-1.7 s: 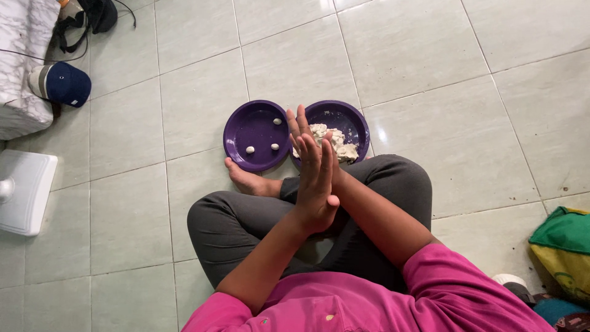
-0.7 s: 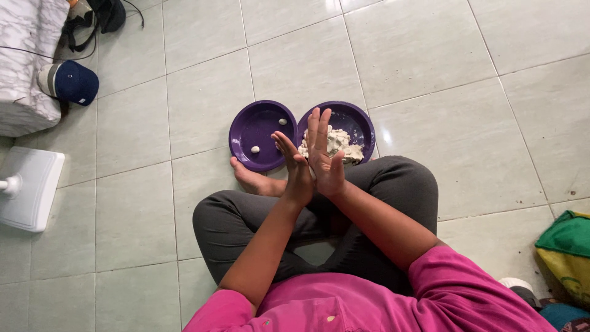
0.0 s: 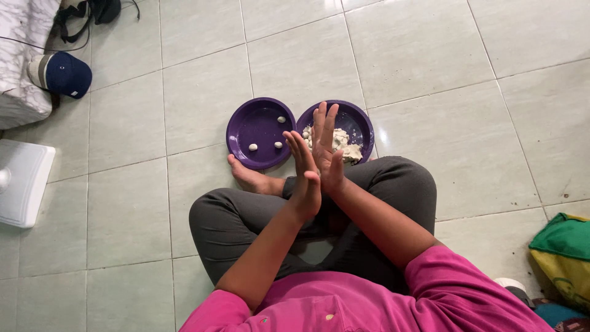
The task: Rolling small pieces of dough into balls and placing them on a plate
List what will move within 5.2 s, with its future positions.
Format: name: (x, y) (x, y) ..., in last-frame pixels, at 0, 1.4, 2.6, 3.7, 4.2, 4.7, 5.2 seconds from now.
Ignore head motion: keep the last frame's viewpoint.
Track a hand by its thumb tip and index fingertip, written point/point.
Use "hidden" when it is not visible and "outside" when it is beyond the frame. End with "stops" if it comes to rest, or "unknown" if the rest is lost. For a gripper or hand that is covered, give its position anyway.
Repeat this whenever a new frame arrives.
left hand: (319, 178)/(298, 134) (301, 152)/(293, 130) (348, 159)/(321, 122) (346, 182)/(319, 133) (324, 154)/(296, 119) (311, 147)/(292, 118) (312, 150)/(295, 126)
right hand: (345, 152)/(335, 105) (340, 157)/(343, 105) (351, 133)/(328, 101) (355, 127)/(321, 103) (355, 136)/(316, 108) (357, 132)/(317, 103) (359, 136)/(319, 100)

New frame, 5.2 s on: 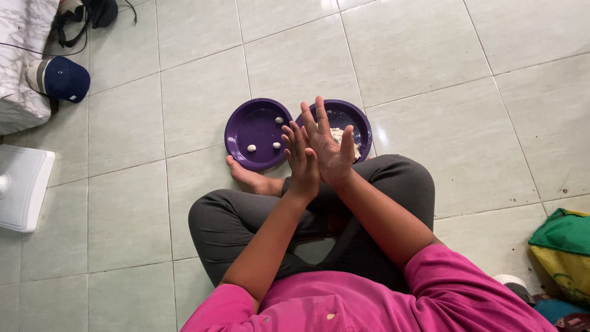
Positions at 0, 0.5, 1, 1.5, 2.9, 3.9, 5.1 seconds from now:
small white dough ball: hidden hidden (314, 168) (317, 166) (310, 160) hidden (325, 243)
left hand: (309, 147)/(292, 123) (301, 139)/(288, 113) (299, 144)/(289, 121) (298, 151)/(293, 131) (295, 131)/(288, 110) (330, 124)/(336, 105) (248, 161)/(277, 146)
right hand: (356, 131)/(316, 97) (340, 135)/(313, 106) (354, 135)/(324, 98) (351, 138)/(337, 92) (327, 151)/(321, 107) (354, 131)/(368, 88) (243, 176)/(251, 138)

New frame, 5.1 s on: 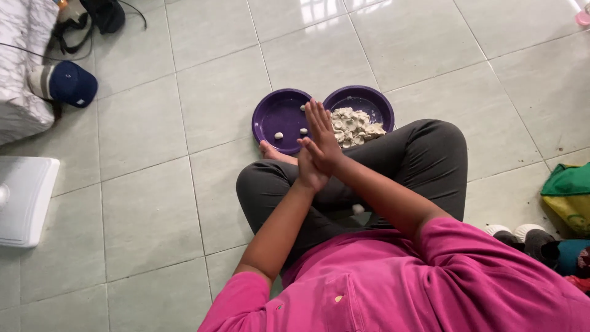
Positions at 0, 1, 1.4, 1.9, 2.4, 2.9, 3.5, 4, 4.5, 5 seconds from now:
left hand: (293, 134)/(316, 120) (312, 131)/(306, 113) (347, 134)/(337, 114) (351, 136)/(342, 111) (338, 136)/(335, 117) (333, 135)/(330, 124) (339, 127)/(336, 119) (345, 131)/(341, 115) (345, 132)/(337, 118) (334, 131)/(330, 127)
right hand: (301, 140)/(307, 104) (330, 188)/(327, 173) (353, 136)/(354, 118) (353, 128)/(356, 104) (352, 128)/(357, 112) (354, 129)/(353, 106) (346, 122)/(345, 104) (352, 129)/(343, 110) (345, 126)/(344, 109) (343, 122)/(341, 114)

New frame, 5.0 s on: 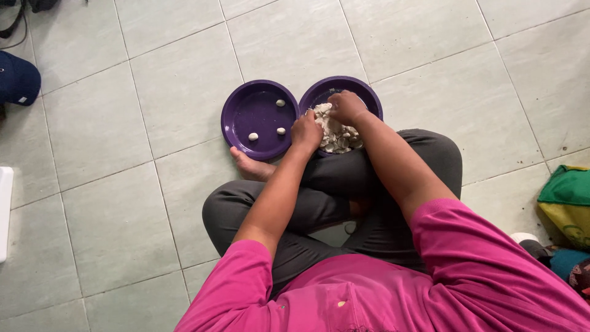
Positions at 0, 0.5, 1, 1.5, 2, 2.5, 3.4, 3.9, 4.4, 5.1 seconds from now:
small white dough piece: hidden hidden hidden hidden (317, 112) (318, 110) (310, 120) (300, 149) hidden hidden
left hand: (319, 124)/(315, 118) (315, 129)/(317, 119) (314, 130)/(317, 119) (314, 129)/(315, 120) (319, 124)/(315, 116) (317, 123)/(318, 116) (324, 123)/(314, 112) (284, 122)/(304, 119) (292, 124)/(313, 114) (302, 132)/(323, 118)
right hand: (329, 112)/(327, 102) (332, 107)/(328, 105) (333, 107)/(328, 108) (332, 111)/(325, 110) (331, 108)/(324, 110) (332, 109)/(324, 110) (321, 137)/(320, 126) (297, 153)/(298, 151) (305, 161)/(297, 120) (313, 159)/(316, 111)

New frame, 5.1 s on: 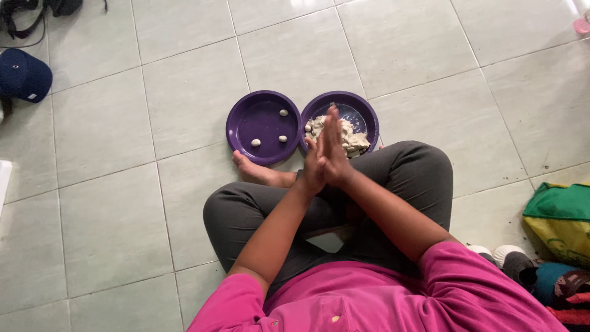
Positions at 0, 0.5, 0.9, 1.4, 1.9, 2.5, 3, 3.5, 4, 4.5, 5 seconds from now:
small white dough piece: hidden hidden hidden (330, 162) (328, 163) hidden hidden (312, 163) hidden hidden hidden
left hand: (310, 138)/(330, 127) (315, 143)/(335, 131) (314, 138)/(335, 126) (313, 144)/(333, 128) (313, 146)/(332, 129) (308, 143)/(329, 126) (292, 137)/(310, 116) (285, 140)/(304, 118) (292, 134)/(312, 118) (296, 140)/(314, 117) (299, 142)/(313, 120)
right hand: (322, 163)/(327, 117) (326, 157)/(334, 112) (329, 152)/(339, 108) (331, 153)/(341, 108) (329, 155)/(339, 109) (313, 170)/(320, 124) (310, 175)/(314, 131) (318, 163)/(326, 121) (308, 183)/(310, 139) unknown

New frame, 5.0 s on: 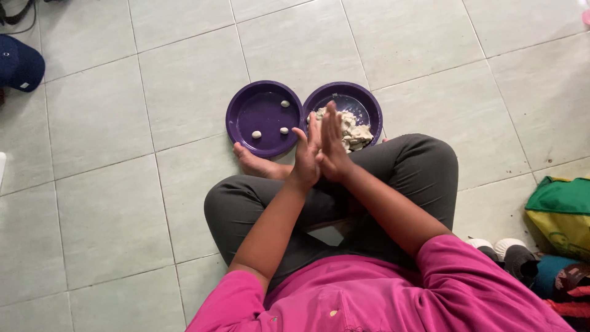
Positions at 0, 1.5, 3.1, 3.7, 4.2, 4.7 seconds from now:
small white dough piece: hidden hidden (339, 156) hidden hidden (344, 208)
left hand: (302, 134)/(316, 112) (318, 141)/(321, 126) (315, 145)/(314, 123) (313, 165)/(321, 136) (318, 190)/(334, 130) (312, 176)/(323, 135)

